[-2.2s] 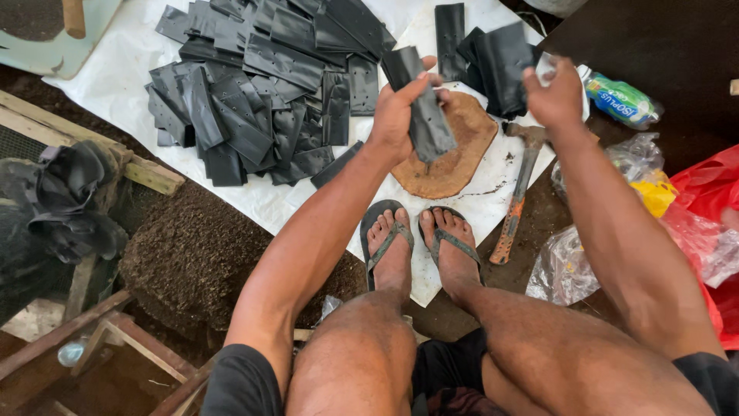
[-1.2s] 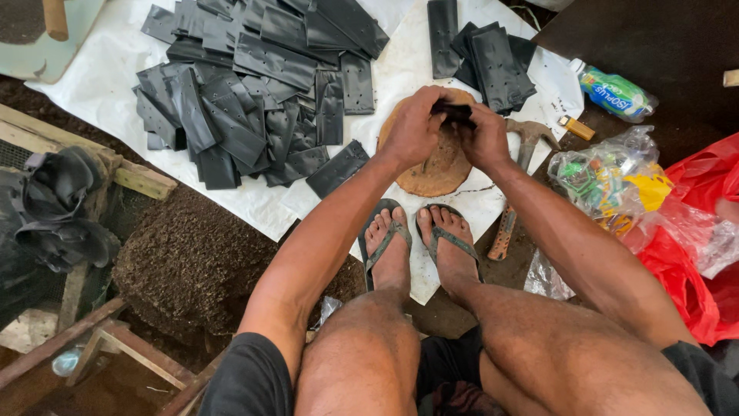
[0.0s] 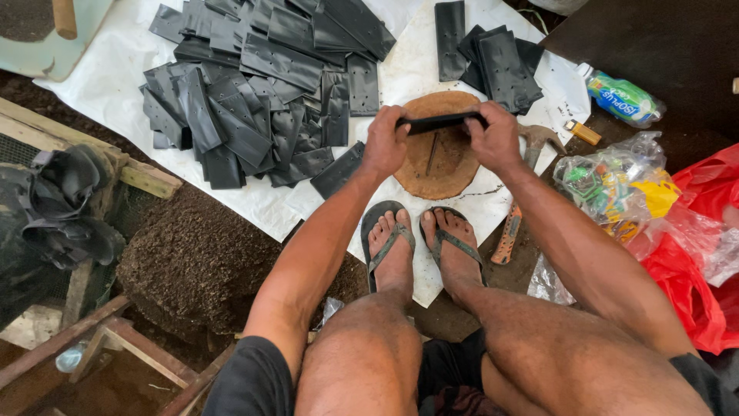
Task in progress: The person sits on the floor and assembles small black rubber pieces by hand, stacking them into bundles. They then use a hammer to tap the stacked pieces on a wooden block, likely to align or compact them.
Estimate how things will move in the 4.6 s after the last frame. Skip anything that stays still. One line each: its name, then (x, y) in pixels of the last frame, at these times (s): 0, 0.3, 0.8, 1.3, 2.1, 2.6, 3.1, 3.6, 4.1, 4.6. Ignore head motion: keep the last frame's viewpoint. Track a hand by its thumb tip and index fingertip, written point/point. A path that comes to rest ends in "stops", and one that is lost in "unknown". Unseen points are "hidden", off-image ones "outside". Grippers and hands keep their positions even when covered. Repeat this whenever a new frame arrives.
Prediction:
claw hammer with orange grip: (517, 201) (517, 201) (517, 201) (517, 201) (517, 201) (517, 201) (517, 201) (519, 189) (538, 187) (511, 153)
thin metal punch: (432, 153) (432, 153) (450, 135) (471, 114) (456, 109) (452, 113) (457, 115) (444, 111) (447, 114) (450, 113)
bundle of black strips: (440, 121) (409, 128) (422, 129) stops
left hand: (405, 127)/(407, 118) (385, 128)/(383, 119) (395, 132)/(392, 124) (402, 133)/(397, 128) (401, 119)/(398, 108) (431, 115)/(436, 95) (448, 120)/(449, 108) (443, 117)/(442, 105) (444, 119)/(446, 107) (445, 126)/(448, 107)
right hand: (465, 117)/(463, 110) (440, 139)/(450, 144) (462, 147)/(469, 154) (456, 112)/(458, 110) (448, 109)/(455, 106) (445, 115)/(452, 110) (452, 119)/(453, 109) (512, 181)/(542, 184) (531, 163)/(536, 166) (496, 156)/(508, 156)

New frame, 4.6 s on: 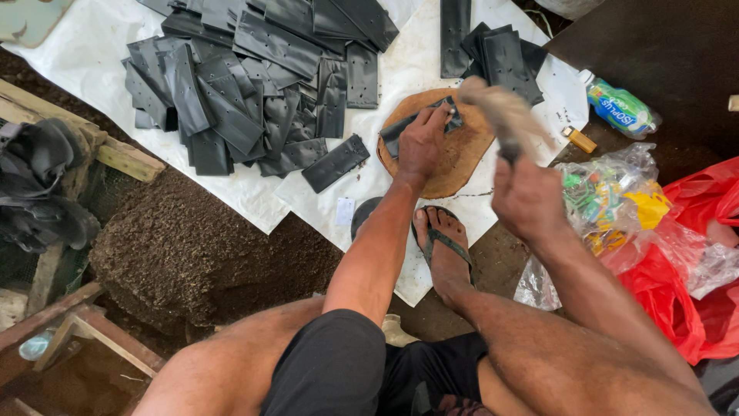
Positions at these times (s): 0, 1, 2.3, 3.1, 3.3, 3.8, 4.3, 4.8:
claw hammer with orange grip: (512, 156) (482, 193) (477, 194) (477, 194) (477, 194) (477, 194) (478, 191) (503, 197)
thin metal punch: (449, 111) hidden hidden (393, 108) (386, 104) (366, 108) (392, 103) (420, 98)
bundle of black strips: (420, 127) (398, 122) (318, 79) (336, 80) stops
bundle of black strips: (455, 37) (455, 37) (455, 37) (452, 36) (439, 34) (420, 111) (413, 122) (413, 124)
left hand: (443, 124)/(447, 105) (383, 93)/(399, 94) (367, 68)/(367, 59) (405, 108)/(401, 104) (402, 99)/(396, 98) (401, 103)/(373, 104) (388, 121)/(363, 120) (430, 103)/(427, 97)
right hand: (494, 158)/(507, 158) (463, 169)/(478, 182) (449, 61)/(454, 56) (435, 63)/(467, 44) (430, 51)/(445, 45) (474, 104)/(484, 98) (467, 188)/(479, 180) (496, 187)/(495, 192)

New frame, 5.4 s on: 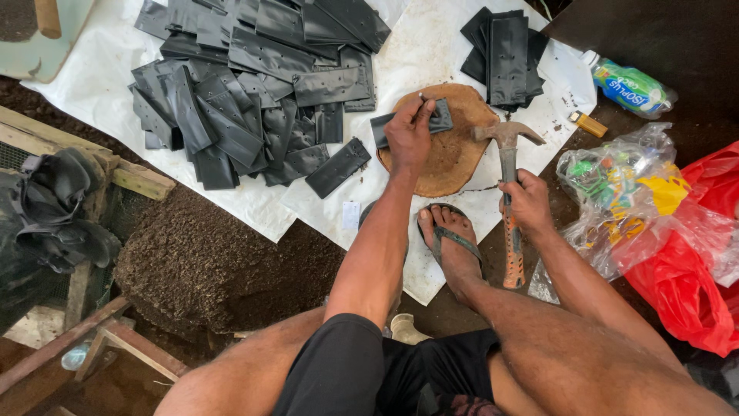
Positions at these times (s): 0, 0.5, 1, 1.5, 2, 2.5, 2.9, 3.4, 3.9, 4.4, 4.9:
claw hammer with orange grip: (510, 196) (512, 191) (514, 148) (483, 156) (493, 187) (480, 190) stops
thin metal punch: (421, 98) (436, 106) (442, 111) (444, 114) hidden hidden hidden (291, 45) (392, 106) (384, 114) (376, 123)
bundle of black strips: (412, 122) (411, 124) (412, 124) (411, 123) (398, 111) (432, 159) (435, 157) (311, 74) (317, 90) stops
bundle of black strips: (508, 60) (508, 60) (508, 60) (508, 60) (508, 60) (508, 60) (508, 60) (508, 60) (506, 55) (477, 57) (426, 124)
left hand: (432, 103)/(426, 98) (435, 111)/(434, 106) (438, 116)/(439, 103) (438, 117)/(443, 105) (383, 85)/(396, 83) (442, 110)/(448, 118) (410, 99)/(419, 106) (297, 56)/(296, 62) (395, 112)/(397, 104) (385, 90)/(390, 97) (388, 108)/(390, 108)
right hand: (502, 184)/(503, 188) (501, 179)/(507, 182) (500, 162)/(510, 154) (484, 163)/(500, 152) (476, 167)/(486, 179) (443, 146)/(445, 133) (447, 142)/(454, 134) (500, 79)/(536, 66) (502, 80)/(518, 84) (492, 84)/(501, 71) (470, 117)/(466, 95)

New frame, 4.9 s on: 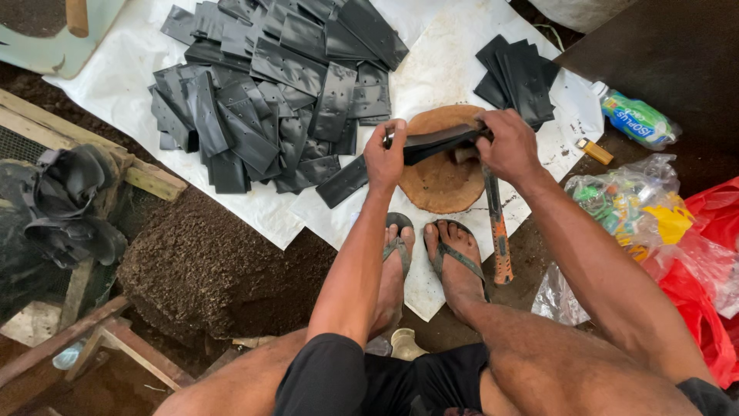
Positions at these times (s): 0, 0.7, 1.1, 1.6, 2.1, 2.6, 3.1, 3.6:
thin metal punch: (388, 138) hidden hidden hidden hidden hidden (437, 111) (427, 112)
bundle of black strips: (439, 142) (430, 124) (422, 141) (432, 137) (438, 134) (430, 135) stops
left hand: (401, 124)/(402, 124) (413, 142)/(409, 133) (403, 150)/(393, 147) (410, 145)/(404, 135) (410, 146)/(403, 142) (393, 142)/(369, 131) (442, 117)/(441, 109) (438, 113)/(437, 106)
right hand: (481, 138)/(478, 116) (527, 99)/(543, 90) (499, 159)/(530, 155) (466, 138)/(463, 113) (467, 129)/(469, 122) (487, 131)/(494, 129) (475, 201)/(496, 204) (472, 203)/(495, 207)

